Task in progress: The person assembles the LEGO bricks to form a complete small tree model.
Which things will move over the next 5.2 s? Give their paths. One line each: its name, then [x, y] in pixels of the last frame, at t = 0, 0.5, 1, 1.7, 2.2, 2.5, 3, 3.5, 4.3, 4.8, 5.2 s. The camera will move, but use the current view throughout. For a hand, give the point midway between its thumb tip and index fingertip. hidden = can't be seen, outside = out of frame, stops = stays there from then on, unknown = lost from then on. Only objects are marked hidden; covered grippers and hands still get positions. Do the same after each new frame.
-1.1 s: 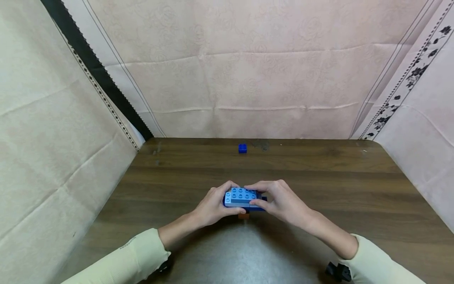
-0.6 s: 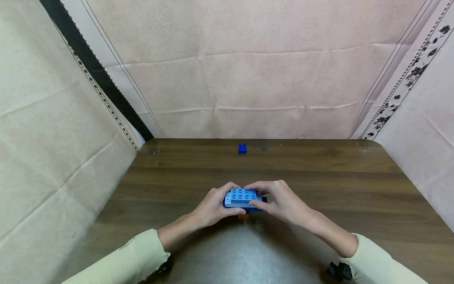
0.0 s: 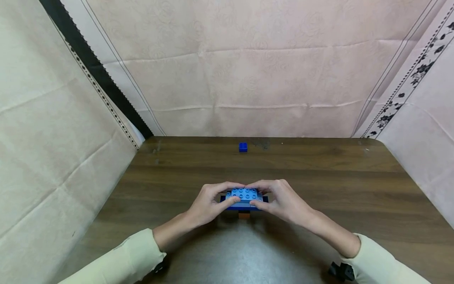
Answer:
small dark blue LEGO brick: [243, 147] [243, 147] [243, 147] [243, 147] [243, 147] [243, 147] [244, 147] [241, 148] [246, 167] [246, 181] [245, 191]
left hand: [240, 192] [239, 193] [239, 193] [236, 165] [237, 141] [239, 141] [243, 144] [240, 147] [245, 166] [244, 178] [244, 188]

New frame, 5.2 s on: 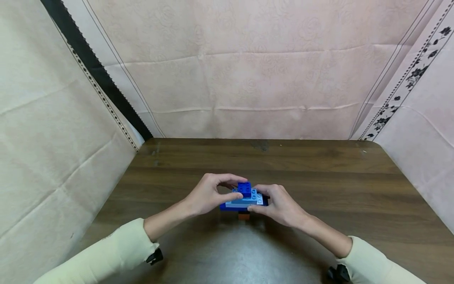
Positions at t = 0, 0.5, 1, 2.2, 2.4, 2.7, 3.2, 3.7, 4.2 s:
small dark blue LEGO brick: [245, 189] [245, 188] [249, 181] [249, 182] [249, 182] [249, 182] [250, 183] [250, 183] [250, 173]
blue LEGO tree with orange trunk: [244, 204] [244, 201] [248, 195] [248, 196] [248, 196] [249, 196] [249, 196] [249, 196] [250, 190]
left hand: [243, 189] [244, 188] [248, 182] [248, 184] [248, 185] [245, 186] [235, 191] [229, 195] [230, 190]
right hand: [246, 202] [246, 200] [250, 193] [248, 187] [248, 188] [252, 189] [261, 192] [265, 196] [266, 192]

